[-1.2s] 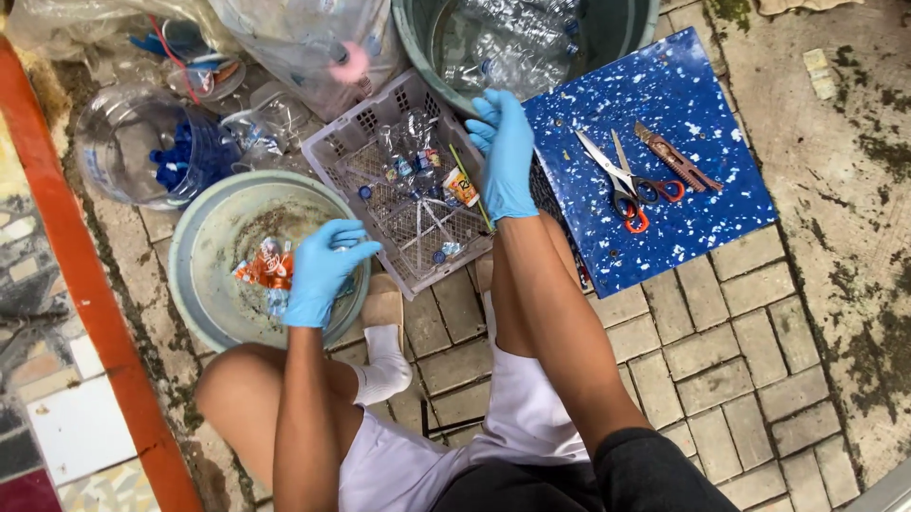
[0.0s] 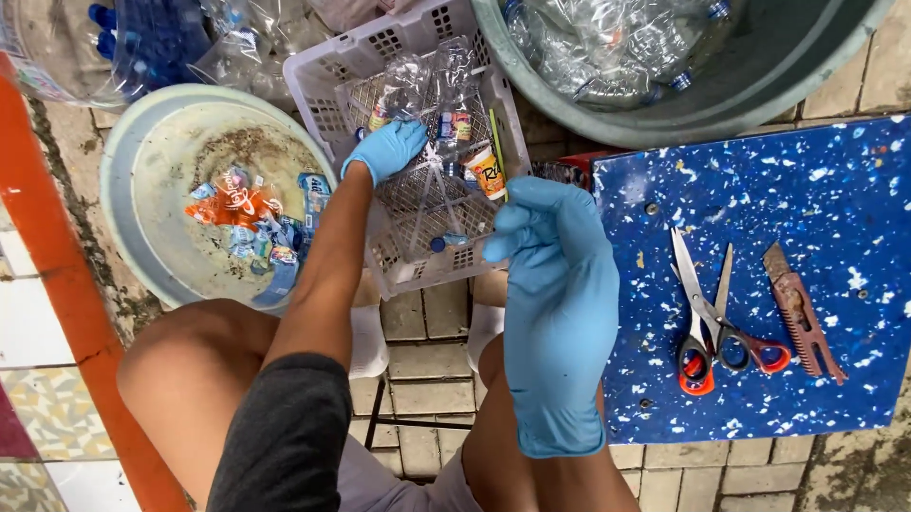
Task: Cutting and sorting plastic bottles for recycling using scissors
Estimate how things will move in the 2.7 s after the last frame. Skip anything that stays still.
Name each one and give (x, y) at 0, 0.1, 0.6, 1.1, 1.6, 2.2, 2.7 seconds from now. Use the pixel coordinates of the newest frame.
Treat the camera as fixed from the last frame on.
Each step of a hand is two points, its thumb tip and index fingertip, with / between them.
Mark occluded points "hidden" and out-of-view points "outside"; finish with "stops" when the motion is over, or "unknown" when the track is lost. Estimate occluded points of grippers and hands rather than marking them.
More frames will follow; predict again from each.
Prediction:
clear plastic bottle with blue label: (400, 102) (400, 102) (400, 102) (397, 119) (438, 212) (414, 322) (347, 411)
left hand: (399, 148)/(426, 137) (394, 147)/(423, 138) (366, 117)/(431, 124) (403, 153)/(423, 143) (476, 250)/(469, 179) (393, 333)/(445, 264) outside/(374, 362)
right hand: (554, 224)/(511, 189) (567, 218)/(513, 192) (558, 199)/(491, 189) (560, 196)/(510, 185) (693, 306)/(623, 287) (842, 434)/(842, 432) (727, 381)/(761, 382)

